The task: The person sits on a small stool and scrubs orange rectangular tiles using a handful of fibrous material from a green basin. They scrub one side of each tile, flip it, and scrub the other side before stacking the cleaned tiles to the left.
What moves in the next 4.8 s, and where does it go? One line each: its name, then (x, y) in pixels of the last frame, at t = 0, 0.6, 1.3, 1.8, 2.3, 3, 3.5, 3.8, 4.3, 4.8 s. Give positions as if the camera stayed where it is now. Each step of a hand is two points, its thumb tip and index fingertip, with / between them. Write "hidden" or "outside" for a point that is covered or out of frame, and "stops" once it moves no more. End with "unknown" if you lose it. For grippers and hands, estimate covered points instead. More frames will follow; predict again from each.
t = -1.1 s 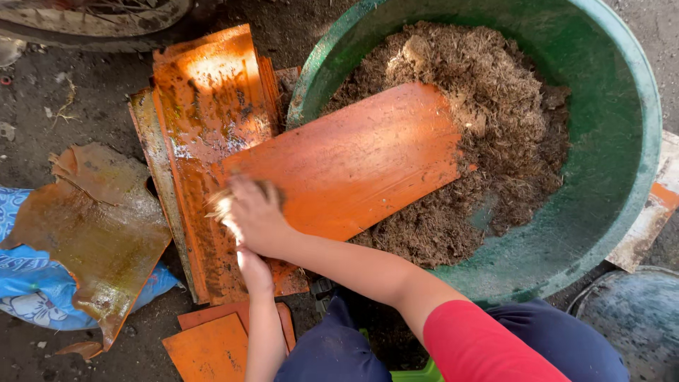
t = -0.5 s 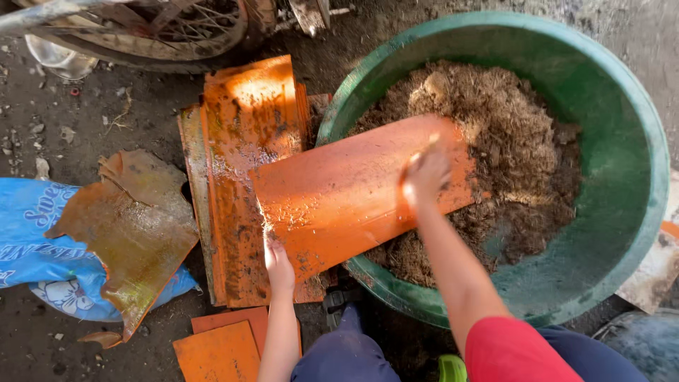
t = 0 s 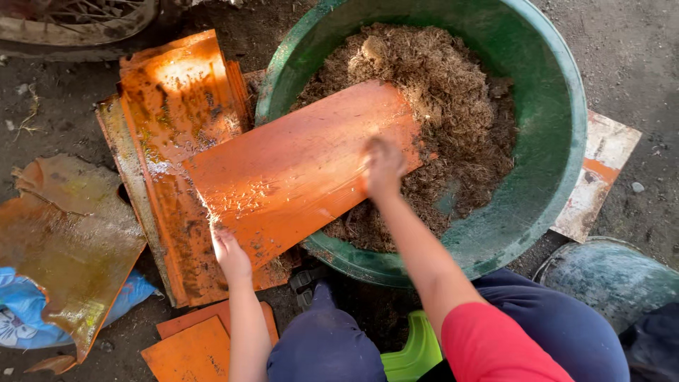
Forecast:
orange rectangular tile: (304, 170) (314, 166) (320, 162) (325, 161) (314, 163) (309, 156) (311, 120) (388, 78) (294, 136) (308, 160)
handful of brown fibrous material: (382, 155) (281, 215) (255, 223) (228, 158) (387, 165) (433, 186) (412, 203) (400, 208) (396, 208) (401, 211)
left hand: (222, 226)/(223, 221) (190, 247)/(205, 214) (206, 240)/(235, 214) (219, 229)/(228, 210) (211, 229)/(207, 207) (242, 247)/(262, 218) (221, 184)/(263, 159) (235, 9)/outside (161, 83)/(162, 72) (172, 109)/(168, 105)
right hand: (374, 161)/(371, 142) (260, 228)/(264, 219) (245, 242)/(234, 228) (218, 172)/(212, 157) (370, 161)/(373, 158) (417, 186)/(429, 164) (379, 228)/(396, 186) (376, 228)/(385, 190) (378, 227)/(382, 191) (379, 230)/(384, 197)

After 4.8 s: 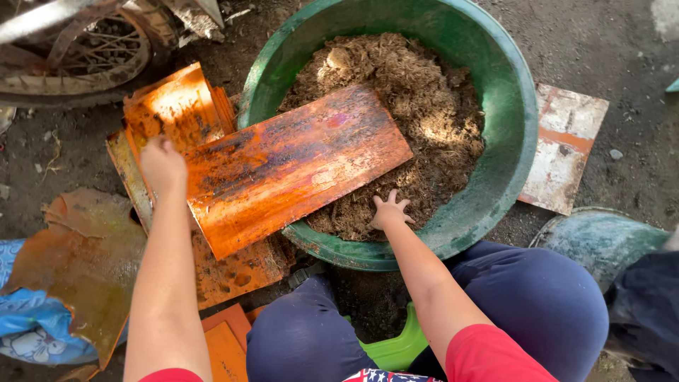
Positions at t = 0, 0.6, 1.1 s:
handful of brown fibrous material: (390, 207) (364, 180) (256, 183)
left hand: (169, 136)/(165, 132) (202, 204)/(183, 205) (210, 208)/(208, 206)
right hand: (371, 227)/(374, 196) (360, 198)/(363, 164) (232, 198)/(230, 174)

